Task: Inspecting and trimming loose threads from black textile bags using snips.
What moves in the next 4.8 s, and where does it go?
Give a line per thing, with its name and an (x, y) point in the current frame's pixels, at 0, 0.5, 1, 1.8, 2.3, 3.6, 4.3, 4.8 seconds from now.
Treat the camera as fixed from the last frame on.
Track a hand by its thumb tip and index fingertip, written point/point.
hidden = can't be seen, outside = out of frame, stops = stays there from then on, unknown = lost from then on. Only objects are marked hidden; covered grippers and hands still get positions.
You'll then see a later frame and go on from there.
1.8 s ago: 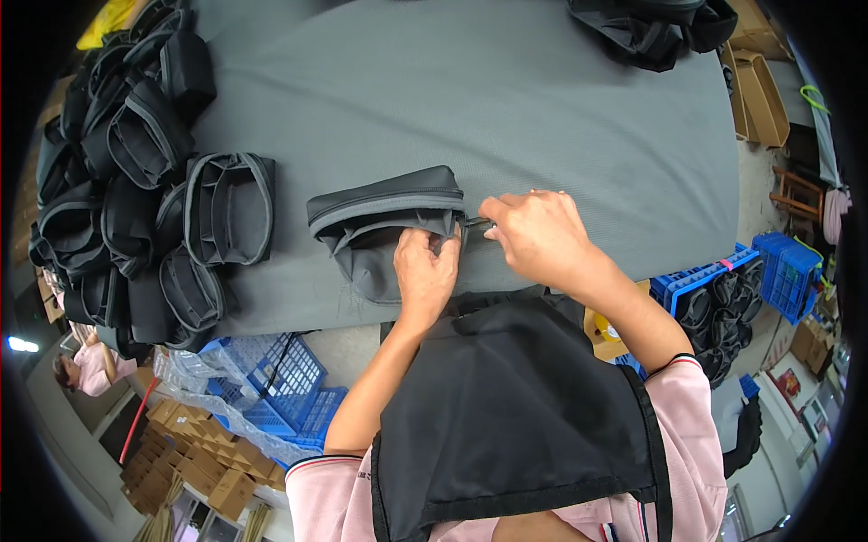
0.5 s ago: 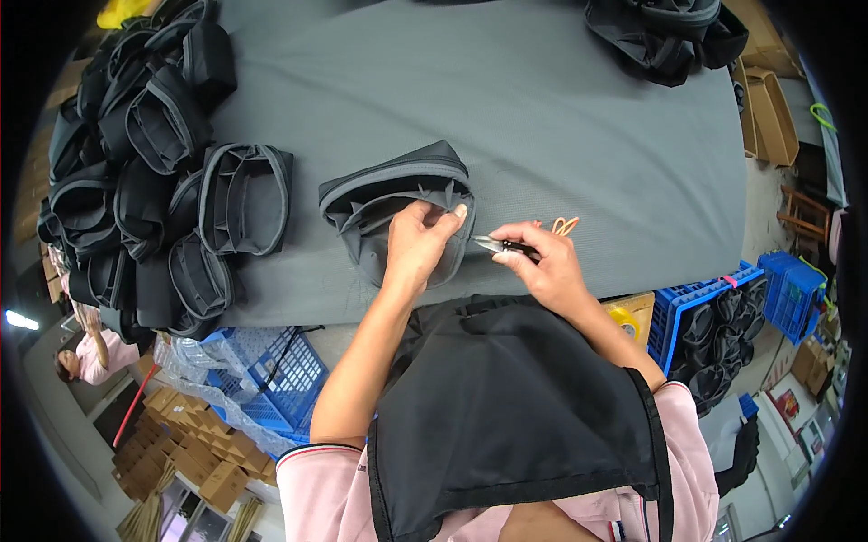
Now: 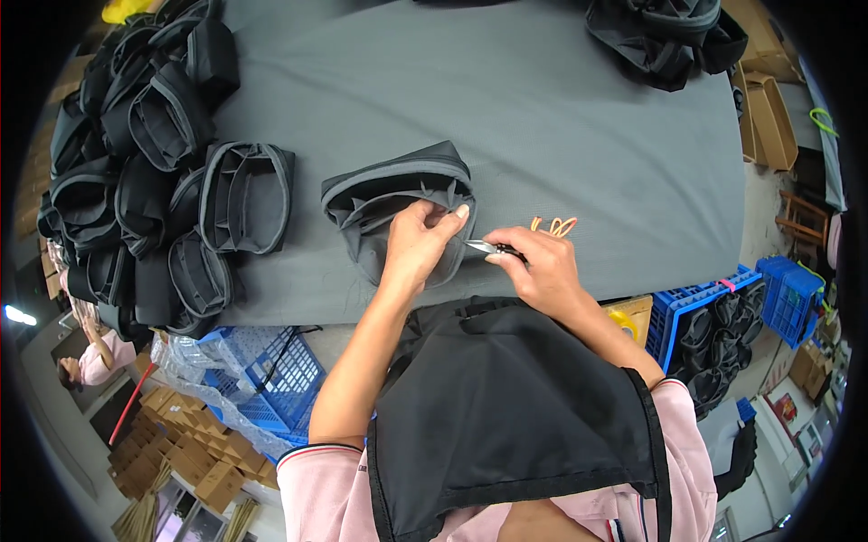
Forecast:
black zippered organizer bag: (396, 211) (389, 213) (418, 248) (423, 244) (421, 258) (426, 258) (403, 252) (399, 232)
thread snips with orange cord: (496, 249) (480, 220) (508, 237) (514, 269) (511, 258) (498, 254) (511, 215) (489, 208)
left hand: (464, 211)/(451, 216) (442, 265)/(426, 232) (489, 301)/(484, 292) (491, 295)/(478, 274) (462, 274)/(471, 282) (447, 274)/(446, 297) (382, 217)/(404, 215) (437, 207)/(443, 206)
right hand: (495, 257)/(496, 236) (465, 232)/(454, 217) (499, 262)/(492, 244) (515, 277)/(511, 257) (513, 269)/(508, 249) (498, 266)/(493, 243) (497, 244)/(505, 228) (461, 213)/(480, 210)

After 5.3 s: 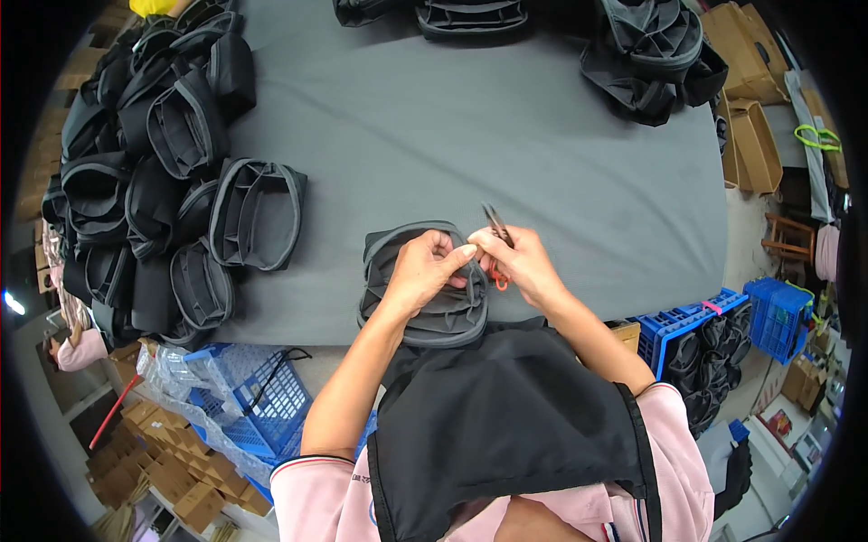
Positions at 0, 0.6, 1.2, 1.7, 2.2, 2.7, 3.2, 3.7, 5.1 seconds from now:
thread snips with orange cord: (499, 232) (501, 265) (512, 261) (506, 254) (509, 249) (511, 251) (512, 272) (496, 268) (525, 265)
left hand: (473, 246)/(458, 256) (470, 242)/(457, 252) (469, 239)/(456, 257) (484, 284)/(457, 270) (466, 266)/(452, 261) (469, 263)/(455, 259) (469, 259)/(455, 256) (470, 258)/(455, 256) (481, 280)/(461, 265)
right hand: (478, 240)/(474, 248) (500, 276)/(500, 258) (497, 267)/(500, 256) (485, 270)/(494, 264) (485, 268)/(485, 261) (487, 267)/(486, 262) (512, 280)/(511, 258) (512, 281)/(502, 267) (513, 268)/(522, 248)

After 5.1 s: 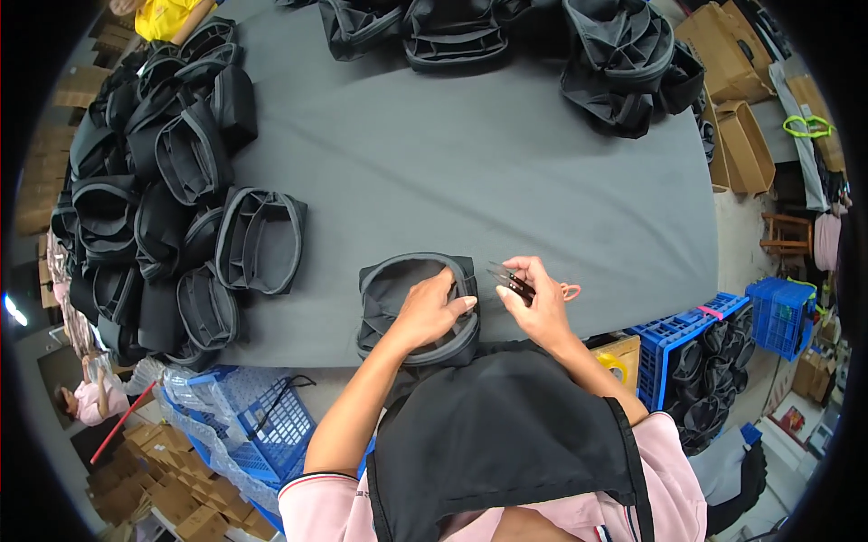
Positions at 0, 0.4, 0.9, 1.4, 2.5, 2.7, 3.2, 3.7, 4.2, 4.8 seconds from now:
black zippered organizer bag: (418, 306) (422, 316) (426, 314) (428, 311) (186, 278) (186, 252) (194, 254) stops
thread snips with orange cord: (514, 283) (487, 293) (486, 287) (487, 311) (522, 308) (513, 307) (510, 281) (525, 265) (516, 272) (550, 295)
left hand: (473, 300)/(454, 286) (471, 317)/(456, 297) (464, 294)/(458, 288) (444, 278)/(448, 282) (194, 323)/(186, 322) (203, 314)/(191, 294) (196, 285)/(161, 261) (226, 233)/(102, 228) (304, 260)/(317, 253) (362, 277)/(371, 260)
right hand: (503, 287)/(511, 267) (489, 300)/(489, 280) (486, 296)/(487, 280) (487, 320)/(486, 301) (497, 307)/(500, 301) (488, 307)/(492, 303) (488, 280)/(485, 285) (513, 262)/(462, 204) (521, 231)/(482, 221) (546, 277)/(518, 274)

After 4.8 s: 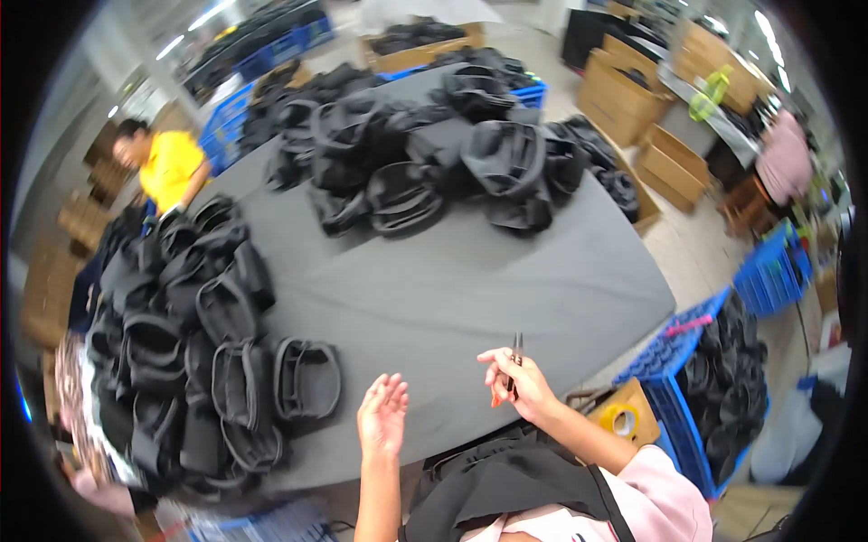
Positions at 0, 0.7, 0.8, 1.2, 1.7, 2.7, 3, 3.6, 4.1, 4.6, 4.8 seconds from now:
black zippered organizer bag: (505, 157) (510, 154) (503, 159) (499, 179) (479, 323) (480, 331) (477, 336) (483, 334) stops
thread snips with orange cord: (515, 362) (613, 255) (599, 258) (588, 247) (546, 307) (534, 334) (553, 333) (547, 330) stops
left hand: (384, 385)/(388, 375) (544, 198)/(519, 158) (530, 200)/(510, 165) (522, 213)/(504, 179) (521, 341)/(490, 323) (516, 332)/(502, 357) (511, 332)/(504, 345) (521, 331)/(508, 342) stops
right hand: (507, 350)/(489, 356) (603, 244)/(592, 248) (594, 246)/(583, 250) (576, 239)/(565, 245) (532, 302)/(520, 306) (518, 344)/(521, 344) (538, 345)/(537, 340) (547, 336)/(541, 330) (546, 331)/(539, 331) (550, 336)/(545, 324) (552, 335)/(547, 324)

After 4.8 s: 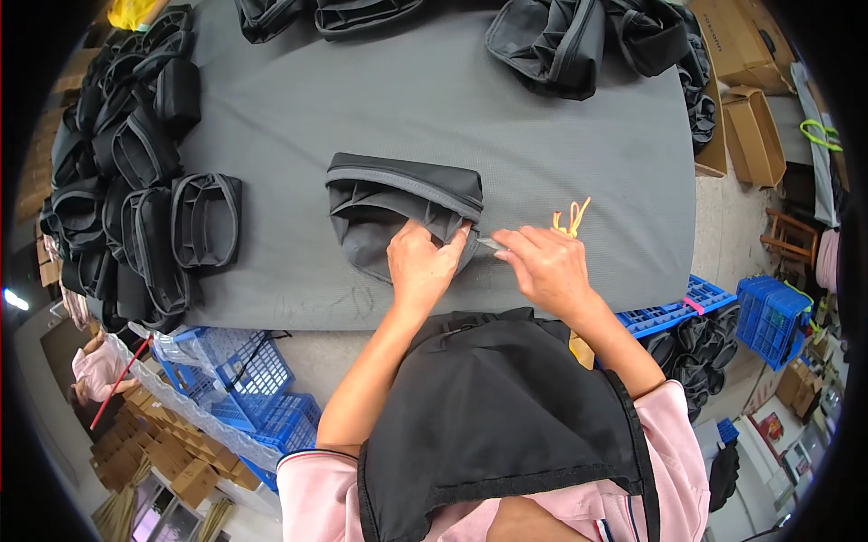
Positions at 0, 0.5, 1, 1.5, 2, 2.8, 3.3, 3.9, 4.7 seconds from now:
black zippered organizer bag: (403, 213) (406, 209) (406, 206) (408, 202) (402, 195) (404, 226) (403, 218) (404, 242) (405, 244)
thread snips with orange cord: (496, 245) (500, 263) (483, 264) (483, 265) (489, 240) (516, 243) (491, 256) (501, 274) (491, 245)
left hand: (466, 227)/(441, 234) (477, 216)/(436, 239) (477, 213)/(436, 237) (476, 216)/(432, 234) (453, 267)/(437, 211) (473, 269)/(466, 251) (476, 267)/(468, 248) (448, 245)/(459, 238) (449, 250)/(461, 245)
right hand: (504, 253)/(503, 236) (497, 268)/(499, 254) (484, 273)/(486, 256) (484, 275)/(485, 262) (460, 247)/(452, 227) (502, 243)/(508, 228) (500, 263)/(501, 246) (498, 280)/(499, 257) (487, 254)/(485, 239)

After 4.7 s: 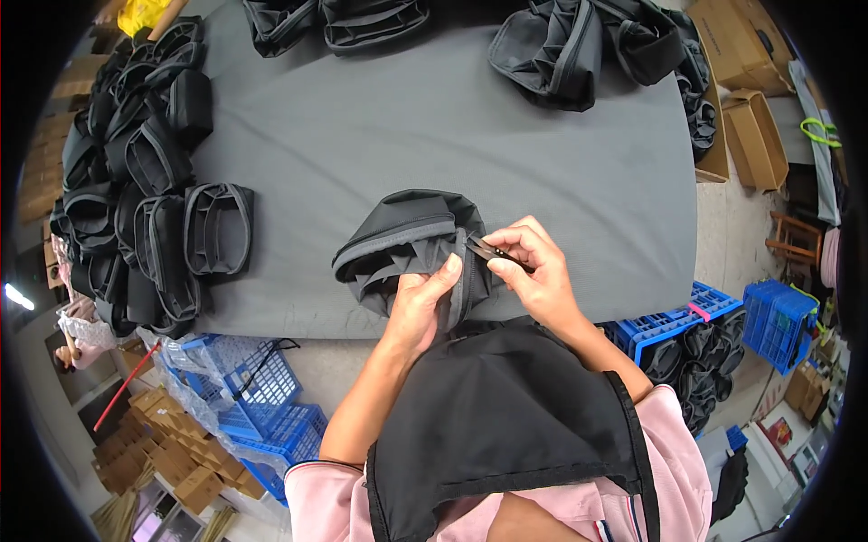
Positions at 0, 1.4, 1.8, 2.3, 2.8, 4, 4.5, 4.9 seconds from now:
thread snips with orange cord: (495, 253) (492, 212) (473, 203) (501, 271) (494, 265) (490, 235) (493, 226) (508, 241)
left hand: (455, 258)/(466, 254) (459, 243)/(451, 237) (465, 234)/(441, 234) (462, 232)/(441, 230) (462, 234)/(441, 232) (446, 258)/(437, 251) (452, 245)/(441, 242) (453, 238)/(444, 238)
right hand: (492, 262)/(489, 247) (468, 225)/(481, 213) (462, 205)/(461, 195) (490, 281)/(496, 260) (490, 276)/(493, 256) (469, 253)/(471, 240) (472, 250)/(470, 239) (488, 255)/(487, 241)

